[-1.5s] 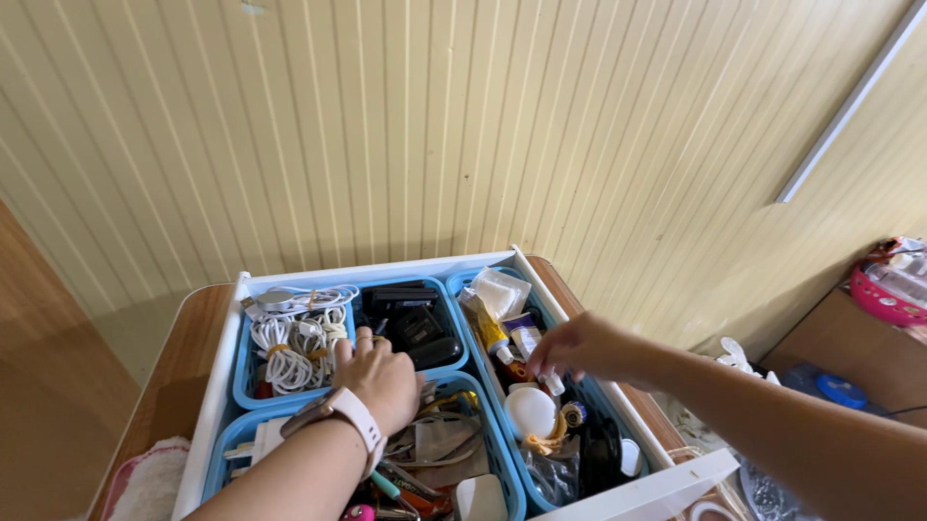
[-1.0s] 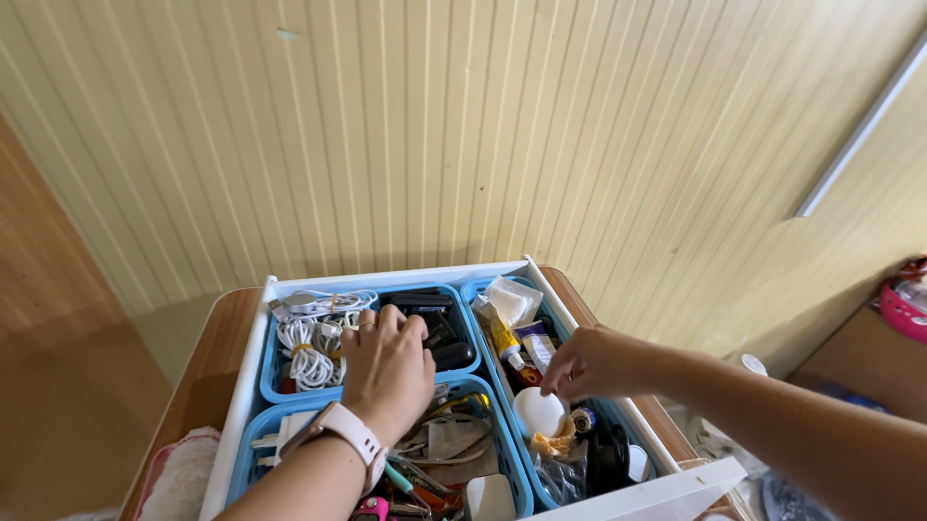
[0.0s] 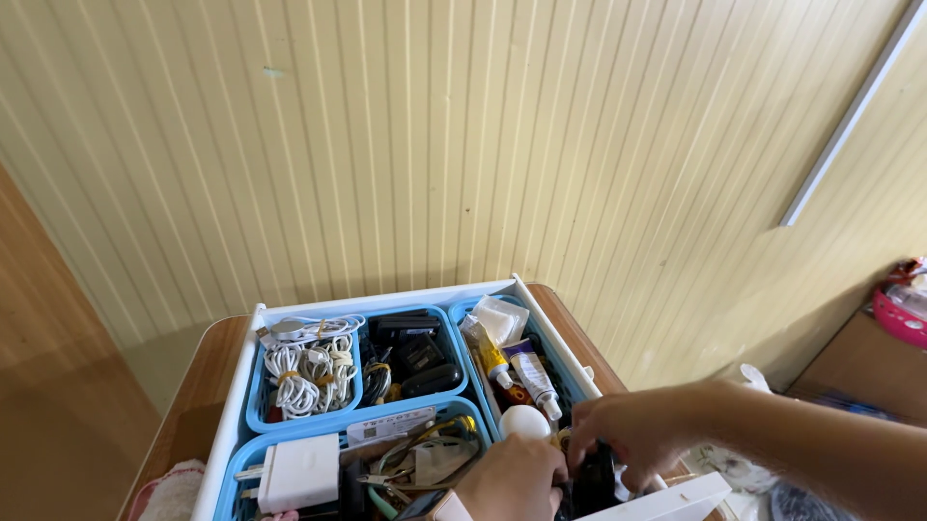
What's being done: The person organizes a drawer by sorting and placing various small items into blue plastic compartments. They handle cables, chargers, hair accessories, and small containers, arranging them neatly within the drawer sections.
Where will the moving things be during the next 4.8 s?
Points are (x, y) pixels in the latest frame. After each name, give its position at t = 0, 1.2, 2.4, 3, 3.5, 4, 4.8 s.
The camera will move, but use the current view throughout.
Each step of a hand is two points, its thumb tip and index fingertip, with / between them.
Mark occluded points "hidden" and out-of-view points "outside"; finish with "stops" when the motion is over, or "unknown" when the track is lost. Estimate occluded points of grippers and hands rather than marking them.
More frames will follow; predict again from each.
coiled black cable: (592, 482) (577, 444) (544, 437) (532, 456) (522, 402) (485, 420) (406, 421)
small white-capped container: hidden (596, 439) (610, 493) (610, 493) (610, 493) (610, 493) hidden
left hand: (556, 497)/(561, 485) (586, 463)/(558, 451) (523, 433)/(515, 443) (507, 454)/(494, 457) (497, 409)/(504, 413) (465, 411)/(457, 413) (377, 386)/(395, 413)
right hand: (637, 488)/(578, 473) (610, 459)/(574, 414) (604, 448)/(608, 451) (595, 445)/(584, 452) (580, 364)/(562, 386) (496, 364)/(479, 394) (407, 401)/(417, 395)

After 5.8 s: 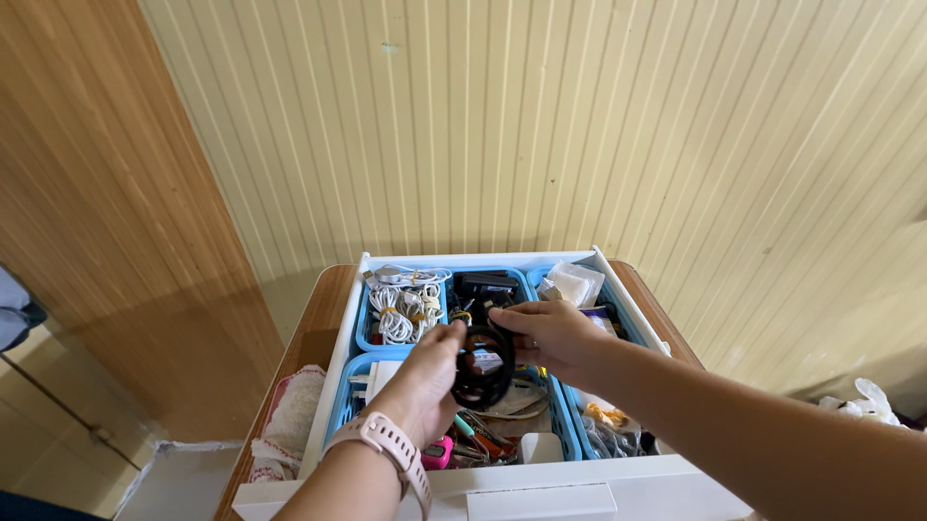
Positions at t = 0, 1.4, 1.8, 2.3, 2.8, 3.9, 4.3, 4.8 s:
coiled black cable: (482, 366) (446, 373) (422, 389) (421, 389) (430, 385) (470, 387) (468, 393) (461, 331)
single yellow rubber band: hidden hidden hidden hidden (478, 311) (497, 280) (544, 291) (495, 287)
bunch of yellow rubber bands: hidden hidden hidden hidden (468, 325) (484, 310) stops
left hand: (459, 324)/(477, 334) (415, 324)/(427, 347) (403, 340)/(408, 360) (406, 341)/(406, 361) (423, 337)/(424, 356) (483, 343)/(466, 331) (485, 351)/(466, 344) (480, 276)/(486, 298)
right hand: (500, 310)/(490, 320) (500, 334)/(497, 368) (489, 325)/(488, 324) (483, 332)/(486, 329) (481, 299)/(485, 304) (502, 261)/(498, 280) (518, 267)/(509, 273) (487, 261)/(466, 256)

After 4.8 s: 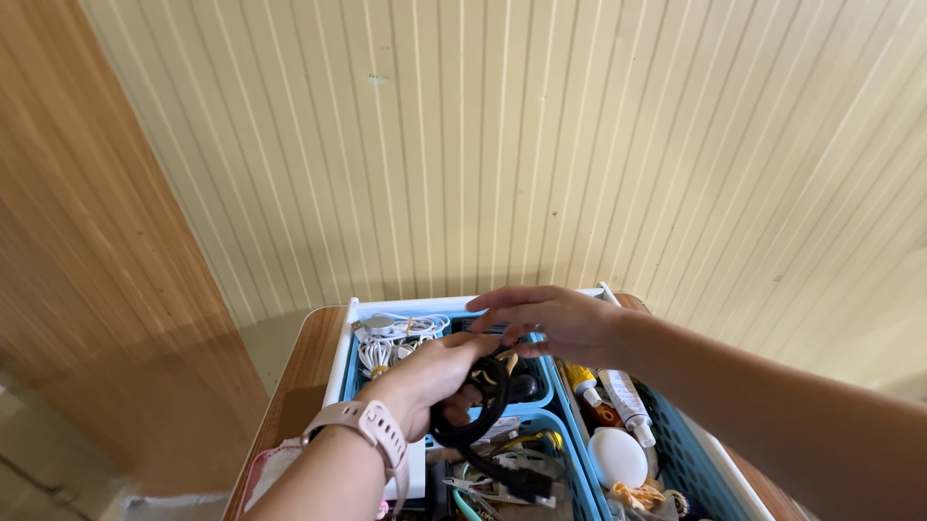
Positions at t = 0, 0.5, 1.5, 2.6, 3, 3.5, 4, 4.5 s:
coiled black cable: (472, 404) (474, 413) (403, 366) (499, 404) (508, 403) (507, 412) (540, 440) (532, 433)
single yellow rubber band: (510, 349) (523, 351) (577, 389) (537, 382) (523, 380) (525, 442) (517, 423) (538, 442)
left hand: (491, 337)/(499, 361) (485, 353)/(493, 367) (341, 313)/(387, 338) (480, 318)/(495, 370) (488, 343)/(493, 387) (501, 353)/(490, 383) (490, 369)/(515, 398) (498, 357)/(513, 375)
right hand: (500, 319)/(474, 311) (556, 295)/(582, 331) (569, 369)/(552, 399) (512, 365)/(513, 400) (516, 380)/(510, 409) (514, 411)/(499, 372) (510, 428)/(477, 393) (529, 460)/(483, 441)

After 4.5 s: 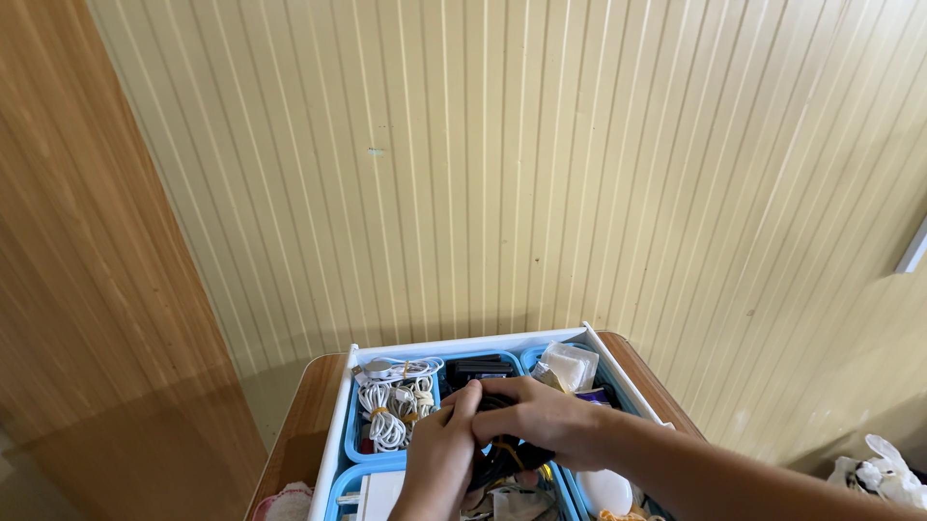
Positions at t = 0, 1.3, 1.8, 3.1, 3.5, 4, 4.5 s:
coiled black cable: (503, 446) (470, 405) (471, 407) (472, 413) (491, 422) (485, 427) (422, 392)
single yellow rubber band: (508, 453) (489, 403) (490, 392) (495, 393) (506, 402) (494, 410) (472, 376)
left hand: (474, 381)/(490, 399) (474, 354)/(476, 383) (476, 353)/(475, 381) (467, 367)/(477, 379) (492, 372)/(496, 382) (481, 388)/(472, 401) (409, 360)/(431, 372)
right hand: (495, 462)/(458, 450) (505, 373)/(500, 405) (513, 372)/(508, 397) (513, 367)/(506, 379) (516, 376)/(505, 384) (514, 386)/(492, 390) (569, 330)/(593, 379)

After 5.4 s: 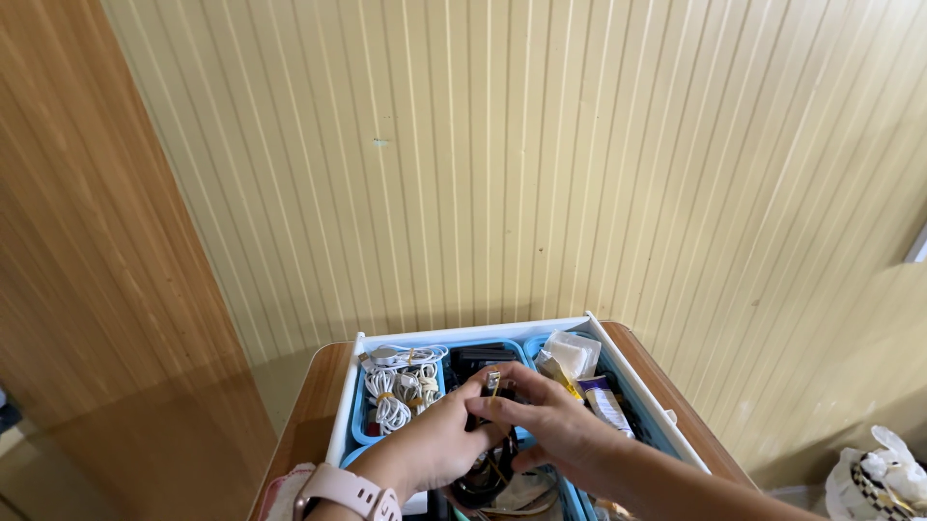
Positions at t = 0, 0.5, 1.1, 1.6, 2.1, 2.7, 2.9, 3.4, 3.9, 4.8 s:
coiled black cable: (485, 460) (480, 463) (500, 436) (502, 442) (493, 438) (436, 409) (431, 377) (457, 385) (465, 408) (430, 333)
single yellow rubber band: (492, 427) (476, 400) (501, 413) (506, 450) (500, 441) (448, 408) (441, 385) (463, 380) (471, 401) (462, 332)
left hand: (512, 424)/(513, 372) (509, 458)/(510, 426) (474, 406)/(483, 407) (502, 394)/(497, 417) (470, 382)/(481, 395) (397, 391)/(430, 402) (392, 369)/(428, 378) (410, 370)/(439, 372) (445, 347)/(464, 381) (408, 294)/(420, 311)
right hand: (478, 395)/(474, 389) (465, 424)/(462, 405) (497, 407)/(493, 408) (490, 426)/(485, 413) (477, 422)/(495, 404) (457, 427)/(476, 446) (469, 403)/(483, 418) (489, 356)/(475, 367) (476, 365)/(458, 366) (523, 329)/(501, 315)

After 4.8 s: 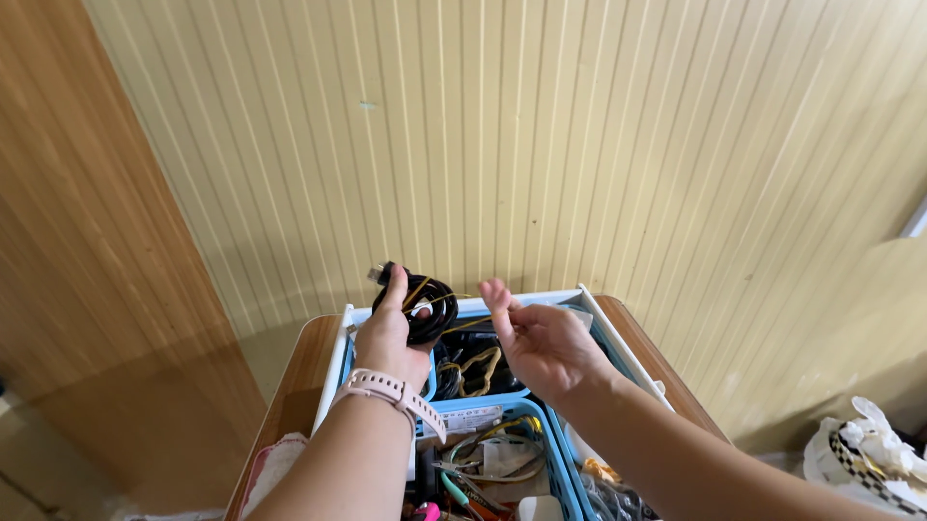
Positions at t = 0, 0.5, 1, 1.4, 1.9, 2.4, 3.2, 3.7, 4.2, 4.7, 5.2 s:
coiled black cable: (420, 308) (455, 365) (452, 390) (432, 366) (426, 357) (435, 350) (424, 348) (449, 403) (447, 410) (457, 416) (464, 413)
single yellow rubber band: (453, 307) (469, 362) (472, 384) (453, 344) (465, 333) (468, 341) (458, 331) (472, 389) (489, 378) (477, 398) (478, 396)
left hand: (396, 268)/(409, 285) (464, 322)/(466, 346) (480, 354)/(465, 381) (436, 329)/(436, 341) (399, 315)/(416, 325) (400, 304)/(433, 309) (396, 292)/(424, 304) (467, 336)/(473, 374) (483, 354)/(479, 359) (449, 330)/(452, 373) (453, 338)/(456, 390)
right hand: (516, 304)/(493, 290) (513, 329)/(490, 352) (501, 351)/(481, 355) (476, 340)/(469, 334) (526, 303)/(485, 306) (508, 330)/(488, 348) (519, 342)/(497, 311) (501, 346)/(484, 345) (489, 350)/(474, 346) (465, 372)/(464, 375) (471, 366)/(461, 373)

